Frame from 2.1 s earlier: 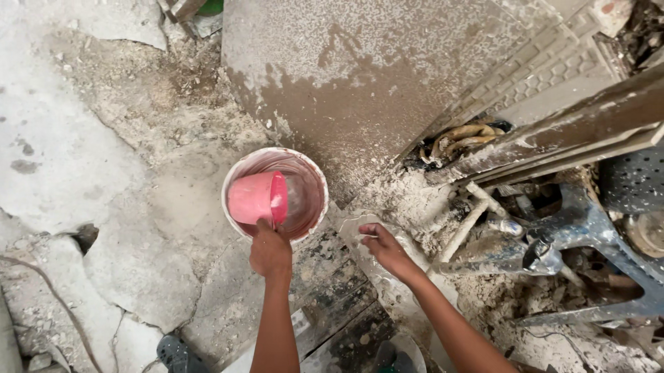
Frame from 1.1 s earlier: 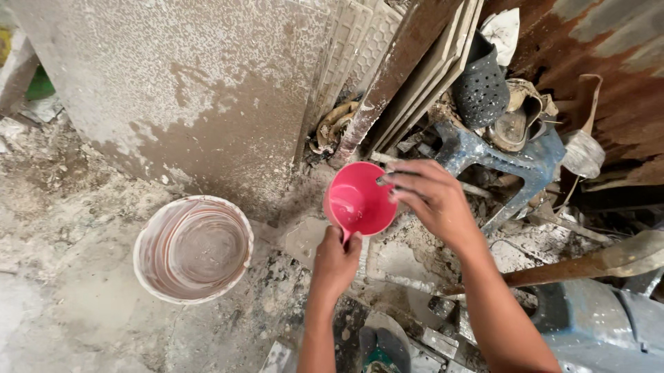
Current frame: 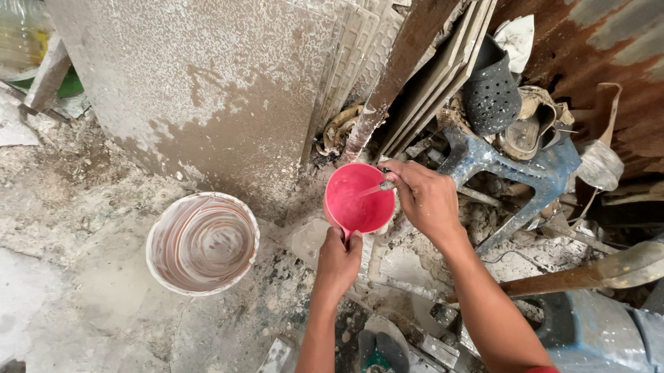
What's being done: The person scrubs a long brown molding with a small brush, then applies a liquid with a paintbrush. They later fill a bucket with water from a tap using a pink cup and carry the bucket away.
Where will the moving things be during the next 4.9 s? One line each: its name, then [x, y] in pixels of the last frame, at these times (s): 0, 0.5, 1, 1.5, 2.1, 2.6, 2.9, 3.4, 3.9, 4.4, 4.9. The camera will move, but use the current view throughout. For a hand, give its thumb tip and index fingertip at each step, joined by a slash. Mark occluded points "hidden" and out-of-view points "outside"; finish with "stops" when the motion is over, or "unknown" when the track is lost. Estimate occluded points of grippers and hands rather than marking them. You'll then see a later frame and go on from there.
pink plastic cup with handle: [359, 198] [356, 200] [349, 199] [235, 221] [187, 247] outside outside outside stops
white plaster-streaked bucket: [202, 243] [202, 243] [202, 243] [202, 243] [202, 243] [202, 243] [202, 243] [202, 243] [177, 248] [147, 342] hidden
left hand: [356, 234]/[349, 240] [354, 234]/[348, 242] [344, 234]/[340, 242] [249, 253]/[241, 259] [216, 281]/[206, 276] [266, 75]/[277, 47] outside [189, 163]/[154, 137] [145, 258]/[135, 270] outside unknown
right hand: [390, 175]/[385, 164] [392, 184]/[383, 175] [410, 205]/[410, 214] [406, 246]/[391, 236] [321, 259]/[315, 257] [370, 261]/[353, 252] [365, 276]/[349, 272] [316, 251]/[305, 247] [192, 214]/[208, 201] [199, 243]/[223, 255] unknown

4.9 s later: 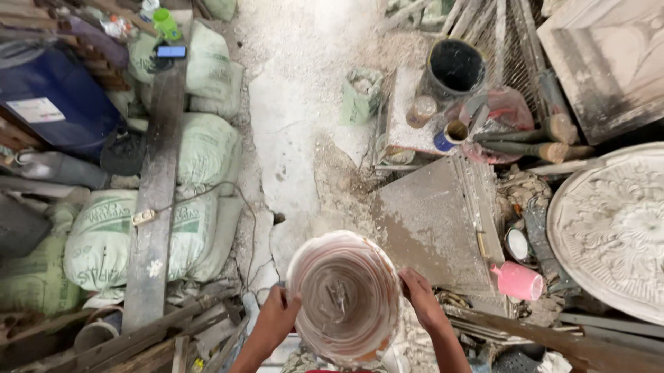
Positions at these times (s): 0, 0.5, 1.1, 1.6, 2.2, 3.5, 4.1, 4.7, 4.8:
white plaster-streaked bucket: [343, 295] [344, 188] [331, 61] outside outside outside outside outside outside
left hand: [298, 296]/[288, 301] [297, 181]/[293, 189] [304, 46]/[299, 55] outside outside outside outside outside outside
right hand: [407, 273]/[401, 281] [396, 170]/[389, 176] [376, 75]/[376, 82] outside outside outside outside outside outside

